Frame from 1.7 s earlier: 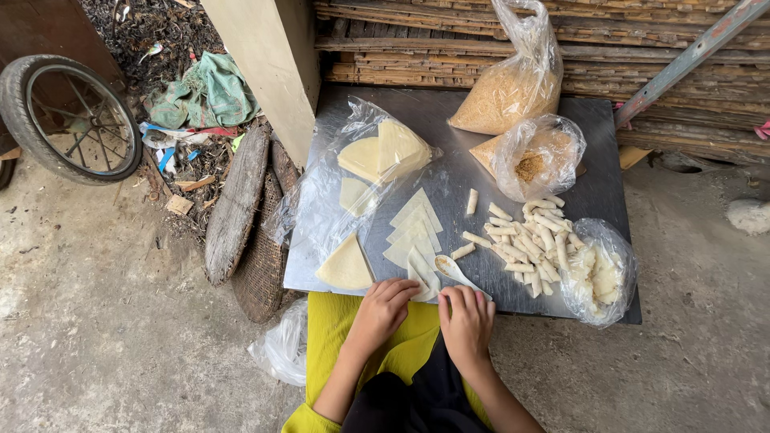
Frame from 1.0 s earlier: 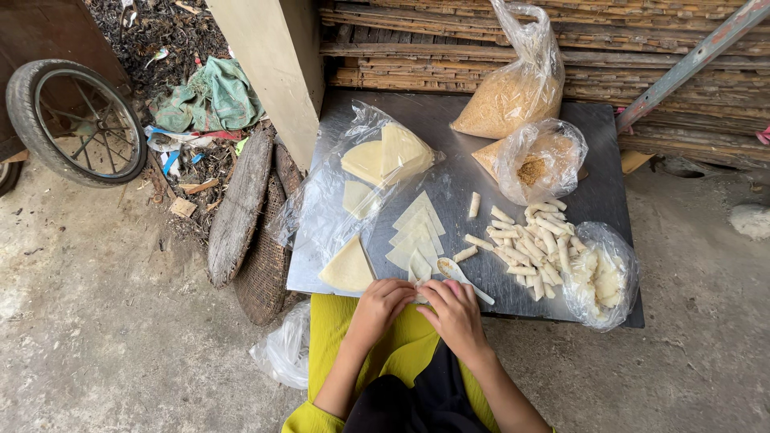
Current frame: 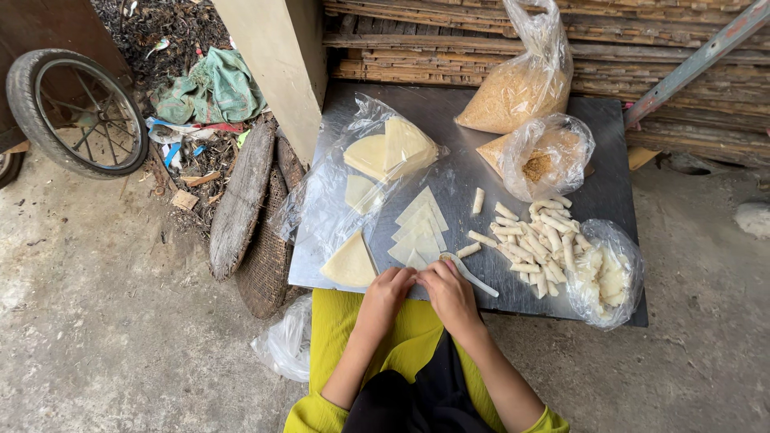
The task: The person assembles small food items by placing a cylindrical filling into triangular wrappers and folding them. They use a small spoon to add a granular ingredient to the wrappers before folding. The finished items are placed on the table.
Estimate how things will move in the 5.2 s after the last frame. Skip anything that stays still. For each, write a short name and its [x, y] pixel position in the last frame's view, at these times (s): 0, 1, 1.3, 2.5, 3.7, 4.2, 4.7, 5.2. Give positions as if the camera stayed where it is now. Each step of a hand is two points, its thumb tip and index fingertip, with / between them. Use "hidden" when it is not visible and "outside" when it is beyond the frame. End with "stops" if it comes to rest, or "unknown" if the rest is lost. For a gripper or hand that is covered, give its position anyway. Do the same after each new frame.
small white spoon: [467, 274] [467, 274] [467, 274] [467, 274] [499, 246] [534, 212] [565, 182] [450, 278]
pale triangular pastry wrapper: [416, 268] [418, 269] [417, 269] [418, 262] [492, 254] stops
pale triangular pastry wrapper: [409, 249] [409, 249] [409, 249] [409, 249] [409, 249] [409, 249] [437, 261] [434, 287]
left hand: [411, 283]/[414, 275] [410, 287]/[413, 273] [410, 282]/[413, 272] [412, 270]/[417, 250] [408, 271]/[409, 263] [415, 252]/[414, 249] [420, 276]/[423, 269] [417, 303]/[417, 294]
right hand: [420, 280]/[419, 272] [421, 283]/[422, 274] [419, 282]/[420, 272] [420, 271]/[424, 254] [506, 261]/[510, 250] [533, 184]/[537, 182] [570, 192]/[573, 188] [460, 283]/[460, 273]

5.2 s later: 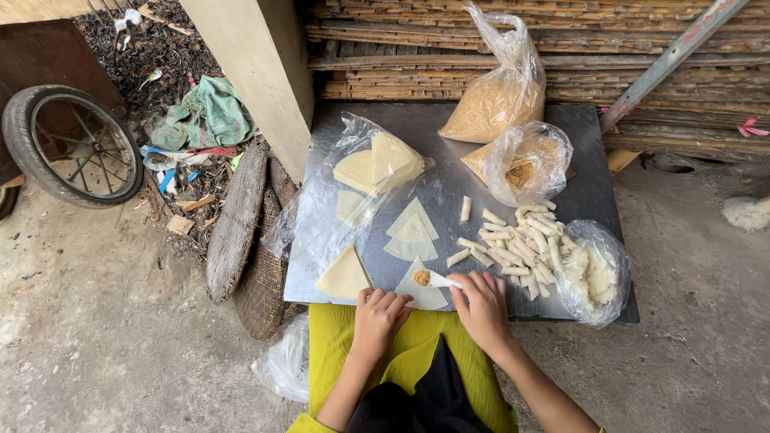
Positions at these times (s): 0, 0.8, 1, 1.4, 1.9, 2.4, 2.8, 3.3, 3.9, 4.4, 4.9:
small white spoon: [437, 280] [454, 276] [458, 279] [464, 283] stops
pale triangular pastry wrapper: [420, 289] [421, 287] [423, 286] [422, 285] [417, 279] [417, 273] [415, 273] [415, 271] [414, 267] [413, 264] [411, 258]
left hand: [409, 308]/[408, 300] [409, 310]/[410, 302] [409, 309]/[412, 295] [410, 311]/[413, 294] [409, 305]/[411, 293] [412, 296]/[412, 287] [411, 292]/[410, 286] [408, 288]/[409, 282] [408, 279]/[409, 269] [406, 277]/[410, 267] [407, 270]/[408, 257]
right hand: [450, 287]/[450, 277] [467, 293]/[470, 282] [473, 293]/[476, 281] [447, 311]/[454, 301] [419, 309]/[421, 292] [422, 288]/[422, 280] [425, 291]/[419, 282] [422, 289]/[419, 274] [422, 283]/[417, 268] [421, 278]/[418, 267] [420, 268]/[418, 258]

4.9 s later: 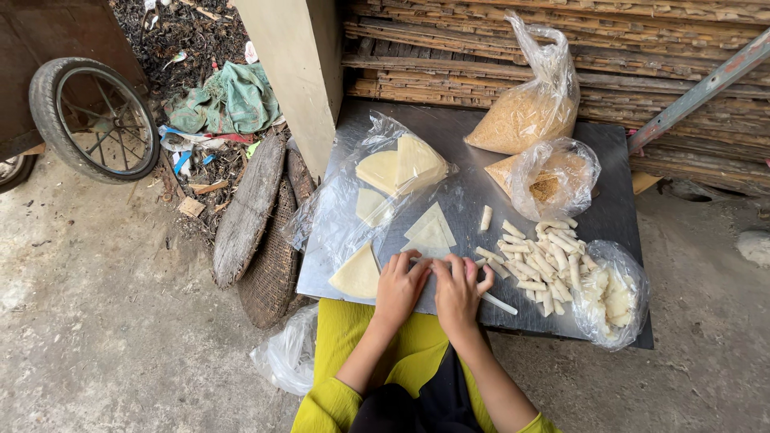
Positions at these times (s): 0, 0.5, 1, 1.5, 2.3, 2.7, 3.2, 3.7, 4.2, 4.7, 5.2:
small white spoon: [488, 298] [488, 298] [488, 298] [472, 290] [529, 224] [543, 195] [536, 225] [445, 286] [446, 285] [485, 287] [491, 294]
pale triangular pastry wrapper: [426, 247] [426, 247] [430, 268] [425, 283] stops
left hand: [426, 274]/[428, 261] [418, 264]/[417, 248] [416, 285]/[418, 280] [414, 307]/[418, 299] [416, 308]/[419, 299] [416, 310]/[420, 299] [415, 308]/[418, 298] [413, 309]/[416, 297] [416, 308]/[418, 299] [418, 304]/[423, 283] [417, 305]/[425, 289]
right hand: [438, 272]/[438, 262] [434, 260]/[436, 244] [510, 252]/[525, 237] [481, 293]/[484, 292] [544, 241]/[544, 236] [551, 206]/[545, 199] [552, 238]/[545, 231] [464, 294]/[457, 282] [462, 294]/[458, 282] [498, 294]/[497, 289] [465, 306]/[477, 296]

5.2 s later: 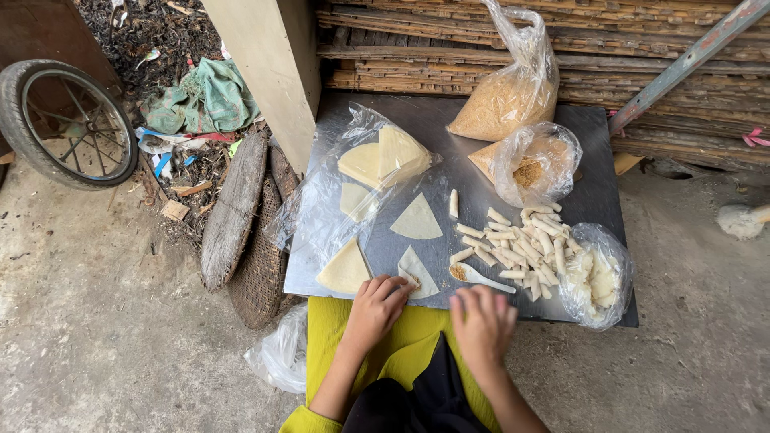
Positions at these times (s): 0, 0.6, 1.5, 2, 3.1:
pale triangular pastry wrapper: [416, 274] [412, 269] [409, 263] stops
left hand: [405, 300]/[411, 283] [404, 301]/[407, 287] [406, 281]/[405, 275] [404, 277]/[404, 270] [402, 269]/[403, 257]
right hand: [453, 297]/[464, 286] [412, 300]/[415, 279] [414, 280]/[413, 272] [410, 279]/[412, 268] [412, 268]/[412, 254]

